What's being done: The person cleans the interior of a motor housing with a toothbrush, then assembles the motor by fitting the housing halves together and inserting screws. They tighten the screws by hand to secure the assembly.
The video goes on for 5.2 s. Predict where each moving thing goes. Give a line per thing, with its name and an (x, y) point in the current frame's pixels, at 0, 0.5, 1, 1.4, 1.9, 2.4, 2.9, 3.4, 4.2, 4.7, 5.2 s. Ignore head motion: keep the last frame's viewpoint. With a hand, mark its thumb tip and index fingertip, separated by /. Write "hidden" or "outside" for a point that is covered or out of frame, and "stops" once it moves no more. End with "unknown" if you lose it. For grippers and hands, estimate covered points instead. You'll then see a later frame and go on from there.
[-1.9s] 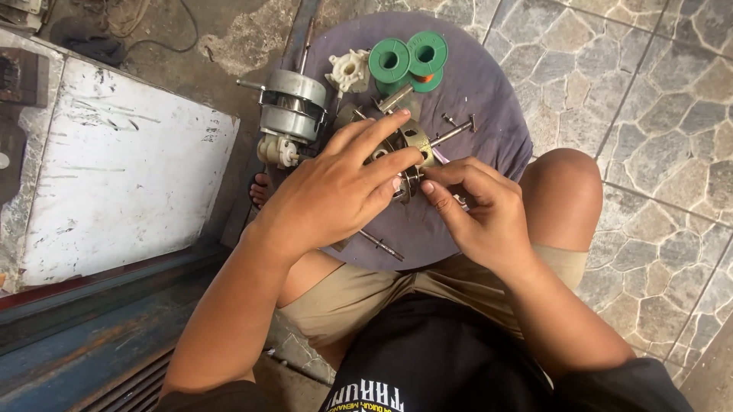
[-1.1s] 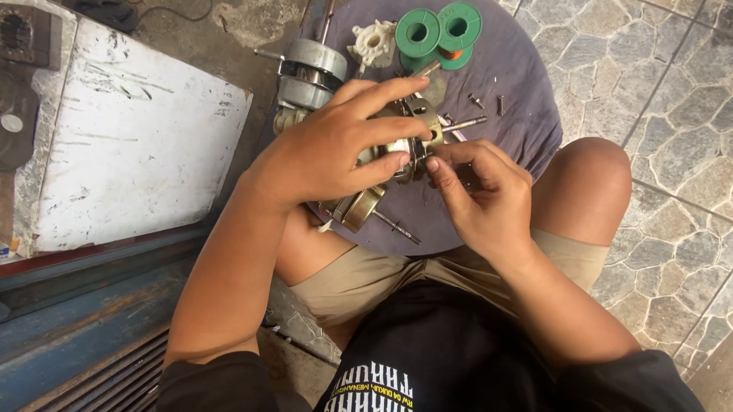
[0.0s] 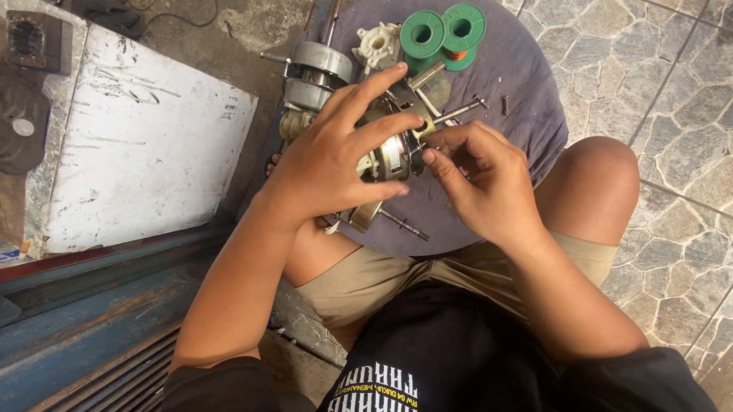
left hand: (396, 192)/(419, 124) (397, 179)/(411, 117) (402, 176)/(408, 125) (398, 164)/(413, 127) (392, 164)/(410, 134) (390, 166)/(406, 137) (393, 166)/(410, 138) (392, 165)/(400, 132) (393, 164)/(405, 135) stops
right hand: (429, 157)/(433, 150) (435, 156)/(432, 108) (431, 159)/(434, 131) (433, 160)/(432, 131) (431, 164)/(432, 136) (430, 162)/(437, 154) (420, 156)/(426, 147) (421, 155)/(426, 143) (422, 147)/(430, 132) (425, 153)/(434, 122) (421, 137)/(431, 113)

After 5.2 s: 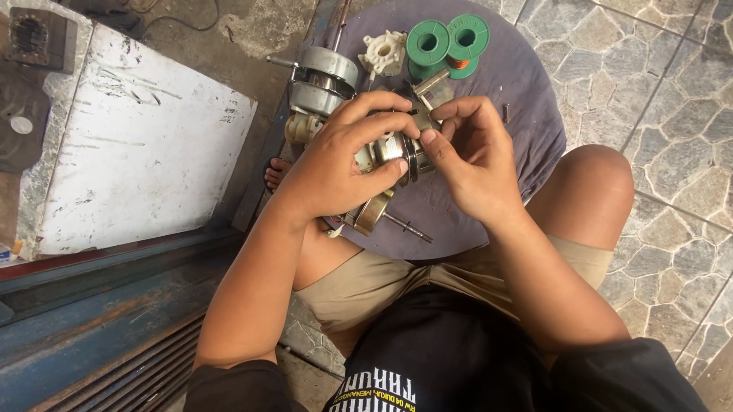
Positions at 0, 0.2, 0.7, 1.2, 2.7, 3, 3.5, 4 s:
brass-colored fan motor housing: (400, 141) (397, 144) (399, 142) (401, 144) (412, 141) (418, 144) (418, 147) (429, 145)
left hand: (400, 167)/(413, 137) (400, 166)/(413, 136) (400, 163)/(411, 133) (400, 165)/(413, 134) (412, 175)/(411, 82) (416, 194)/(395, 114) (412, 194)/(406, 103) (427, 192)/(427, 109)
right hand: (428, 139)/(438, 116) (432, 155)/(442, 127) (432, 155)/(428, 130) (445, 153)/(432, 128) (447, 190)/(428, 102) (444, 189)/(431, 112) (442, 196)/(427, 115) (488, 98)/(488, 81)

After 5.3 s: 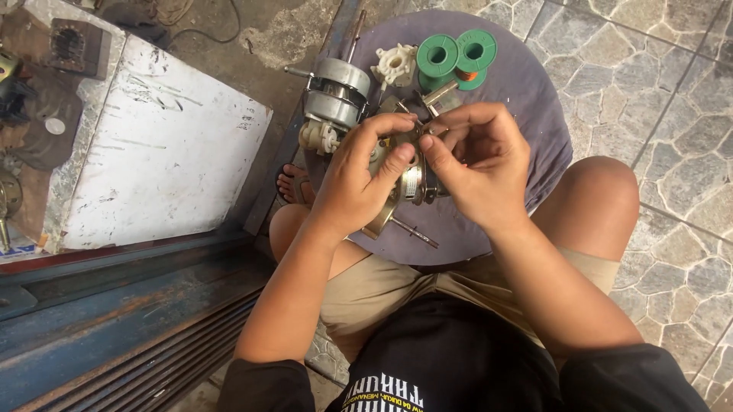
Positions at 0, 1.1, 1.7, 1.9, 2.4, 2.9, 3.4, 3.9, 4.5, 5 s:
small steel bolt: (426, 130) (406, 149) (405, 148) (405, 149) (401, 149) (400, 153) (406, 151) (402, 154) stops
left hand: (411, 153)/(410, 123) (395, 149)/(398, 141) (396, 147)/(397, 148) (394, 147)/(396, 149) (393, 147)/(394, 149) (392, 148)/(395, 149) (403, 161)/(402, 141) (398, 157)/(397, 147) (402, 161)/(393, 135) (402, 162)/(398, 150)
right hand: (421, 142)/(441, 122) (401, 158)/(404, 141) (406, 159)/(407, 153) (408, 160)/(407, 158) (405, 159)/(407, 138) (402, 162)/(408, 146) (407, 156)/(411, 144) (409, 154)/(412, 146) stops

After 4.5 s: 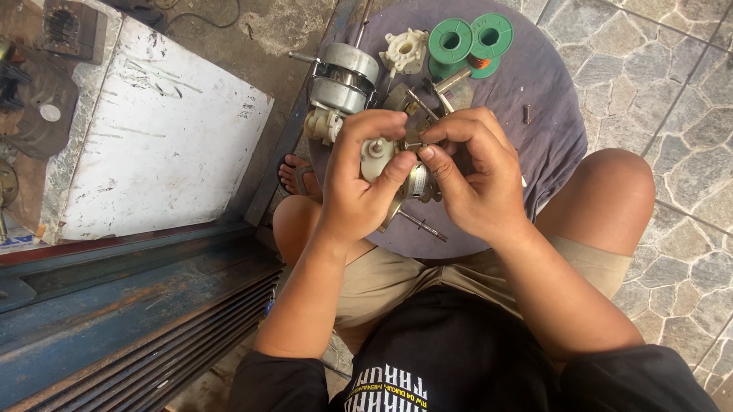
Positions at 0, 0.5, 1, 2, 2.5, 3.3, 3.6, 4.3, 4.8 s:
small steel bolt: (415, 145) (411, 146) (416, 143) (419, 143) (418, 144) (412, 144) (416, 147) (429, 143) (438, 140)
left hand: (414, 150)/(405, 123) (414, 152)/(410, 139) (407, 142)/(405, 137) (407, 139)/(407, 139) (406, 141)/(407, 152) (414, 148)/(411, 140) (406, 139)/(407, 167) (406, 141)/(408, 169) (399, 136)/(407, 173)
right hand: (422, 145)/(423, 138) (421, 145)/(422, 140) (415, 155)/(422, 137) (412, 154)/(425, 131) (415, 152)/(423, 141) (421, 148)/(427, 140) (419, 148)/(423, 144) (418, 151)/(424, 129) (429, 147)/(439, 135)

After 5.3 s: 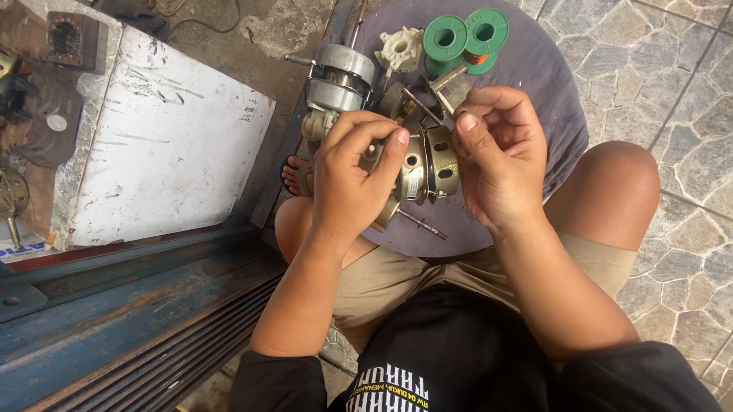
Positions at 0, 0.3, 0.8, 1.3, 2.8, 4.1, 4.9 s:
small steel bolt: (457, 116) (456, 119) (450, 120) (449, 120) (434, 138) (433, 134) (430, 132)
left hand: (403, 132)/(404, 136) (408, 132)/(408, 132) (407, 128)/(412, 129) (403, 130)/(412, 131) (408, 143)/(428, 134) (411, 141)/(412, 136) (411, 143)/(408, 130)
right hand: (463, 115)/(477, 94) (457, 122)/(473, 99) (453, 124)/(469, 104) (449, 124)/(466, 104) (444, 153)/(447, 141) (437, 145)/(446, 129) (445, 145)/(440, 129)

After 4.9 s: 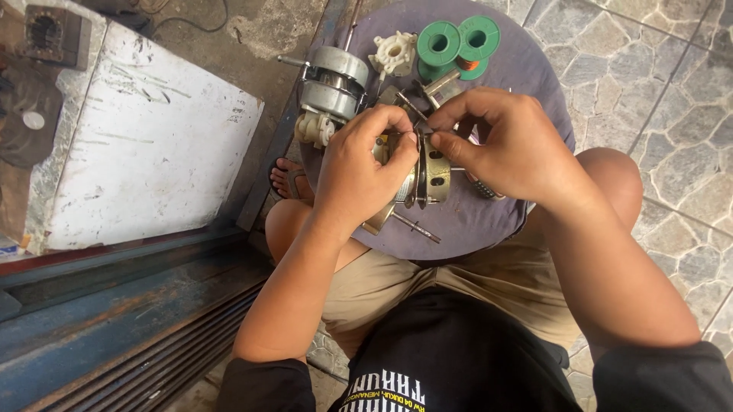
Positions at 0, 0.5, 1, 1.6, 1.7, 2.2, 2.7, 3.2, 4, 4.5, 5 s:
left hand: (408, 143)/(406, 130) (400, 143)/(395, 132) (398, 142)/(395, 129) (402, 140)/(400, 128) (403, 141)/(400, 129) (410, 141)/(408, 129) (407, 139)/(408, 132) (407, 142)/(406, 135) (408, 137)/(407, 131) (397, 215)/(404, 120) (408, 217)/(407, 138)
right hand: (442, 145)/(437, 129) (430, 143)/(433, 135) (444, 125)/(427, 132) (447, 125)/(435, 139) (454, 124)/(437, 129) (441, 139)/(440, 133) (444, 142)/(438, 132) (445, 145)/(444, 123) (440, 144)/(432, 128) (443, 218)/(434, 128) (456, 218)/(447, 128)

